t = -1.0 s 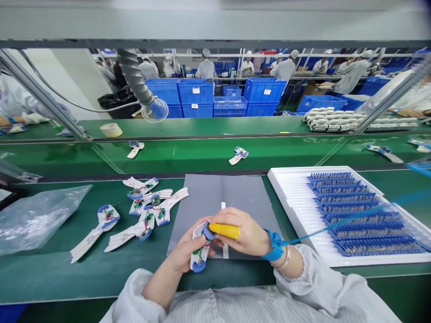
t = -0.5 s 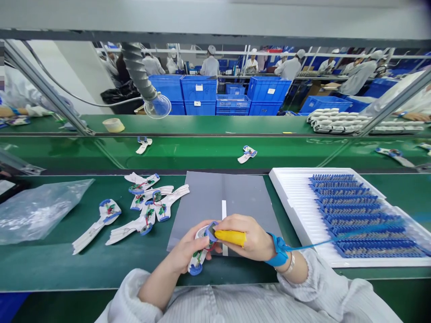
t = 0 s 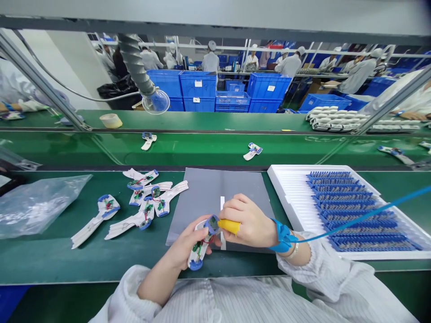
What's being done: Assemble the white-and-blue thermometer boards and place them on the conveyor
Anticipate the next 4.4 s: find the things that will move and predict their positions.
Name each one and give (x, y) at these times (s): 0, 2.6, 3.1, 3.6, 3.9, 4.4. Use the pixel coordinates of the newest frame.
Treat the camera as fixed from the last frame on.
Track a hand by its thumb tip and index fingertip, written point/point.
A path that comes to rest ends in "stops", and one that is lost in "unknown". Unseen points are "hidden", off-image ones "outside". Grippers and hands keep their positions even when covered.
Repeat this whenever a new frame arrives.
white-and-blue thermometer assembly: (201, 244) (191, 180) (207, 186) (231, 195) stops
white-and-blue thermometer assembly: hidden hidden (163, 234) (213, 229) (208, 238) (206, 238)
left hand: (209, 227)/(218, 219) (186, 171)/(210, 171) unknown

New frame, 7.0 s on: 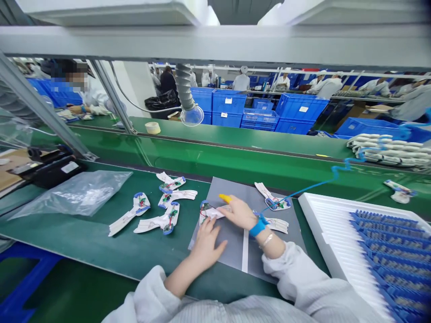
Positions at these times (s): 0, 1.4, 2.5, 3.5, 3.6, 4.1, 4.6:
white-and-blue thermometer assembly: (211, 214) (222, 269) (219, 267) (219, 238) (219, 237) (218, 234) (210, 232)
left hand: (226, 243)/(222, 228) (223, 273)/(237, 247) (233, 264)/(235, 249) (233, 269)/(223, 231) (233, 270)/(223, 231) (226, 256)/(218, 222) (191, 222)/(196, 214)
right hand: (222, 208)/(223, 200) (238, 276)/(233, 253) (233, 250)/(235, 252) (230, 245)/(225, 247) (229, 246)/(226, 247) (220, 239)/(222, 244) (216, 243)/(217, 241)

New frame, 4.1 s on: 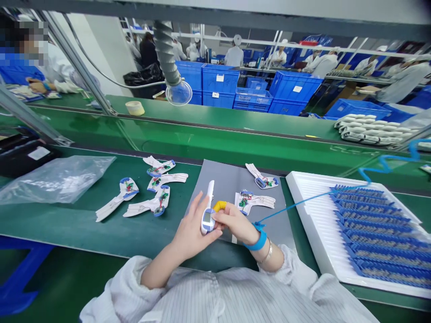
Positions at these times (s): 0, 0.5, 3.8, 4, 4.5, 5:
white-and-blue thermometer assembly: (208, 210) (200, 209) (227, 188) stops
white-and-blue thermometer assembly: (150, 205) (150, 205) (199, 248) (201, 250) (203, 253) (204, 248)
left hand: (217, 229)/(209, 200) (181, 201)/(187, 193) (209, 240)/(221, 220) (208, 235)/(224, 220) (212, 237)/(224, 229) (208, 220)/(221, 225)

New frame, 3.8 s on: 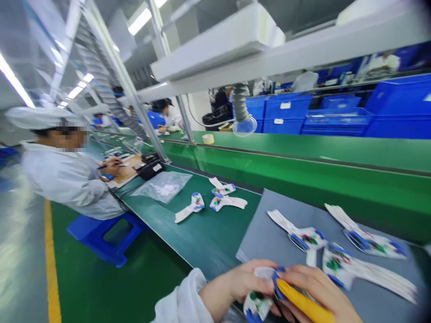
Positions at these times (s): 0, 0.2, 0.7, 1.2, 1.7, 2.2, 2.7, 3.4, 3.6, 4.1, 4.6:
white-and-blue thermometer assembly: (261, 294) (267, 297) (272, 304) (273, 297) (286, 269) (276, 266) (294, 272) outside outside outside outside
left hand: (274, 291)/(285, 273) (272, 285)/(290, 275) (277, 290)/(290, 289) (270, 266)/(286, 281) (287, 302)/(280, 252) (287, 305)/(275, 254) (297, 321)/(285, 252) (226, 210)/(212, 192) (234, 213)/(223, 194) outside/(336, 306) outside

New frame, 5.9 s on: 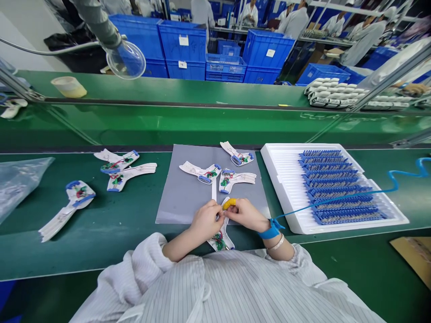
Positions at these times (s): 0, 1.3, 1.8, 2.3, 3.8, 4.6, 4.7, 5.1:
white-and-blue thermometer assembly: (221, 233) (240, 212) (247, 203) stops
white-and-blue thermometer assembly: (129, 174) (129, 188) (194, 198) (200, 224) (190, 225) (191, 206) (194, 207) (189, 199)
left hand: (222, 216)/(223, 220) (137, 196)/(136, 184) (187, 230)/(190, 184) (197, 244)/(207, 210) (200, 223)/(205, 204) (209, 237)/(197, 201) (210, 234)/(199, 203) (207, 222)/(195, 192)
right hand: (227, 213)/(225, 215) (258, 192)/(258, 191) unknown

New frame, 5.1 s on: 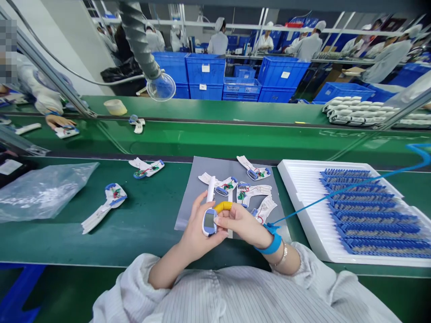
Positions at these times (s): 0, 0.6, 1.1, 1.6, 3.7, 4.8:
white-and-blue thermometer assembly: (209, 209) (223, 154) (229, 162) stops
white-and-blue thermometer assembly: (146, 168) (154, 167) (192, 185) (157, 209) (207, 234) (215, 213)
left hand: (226, 233)/(216, 202) (154, 170)/(154, 167) (181, 190)/(179, 183) (148, 192)/(173, 202) (210, 220)/(214, 212) (223, 233)/(221, 203)
right hand: (213, 220)/(212, 218) (213, 167)/(213, 163) (200, 176)/(200, 172) (163, 203)/(164, 199) (226, 235)/(228, 225) (227, 215)/(225, 224)

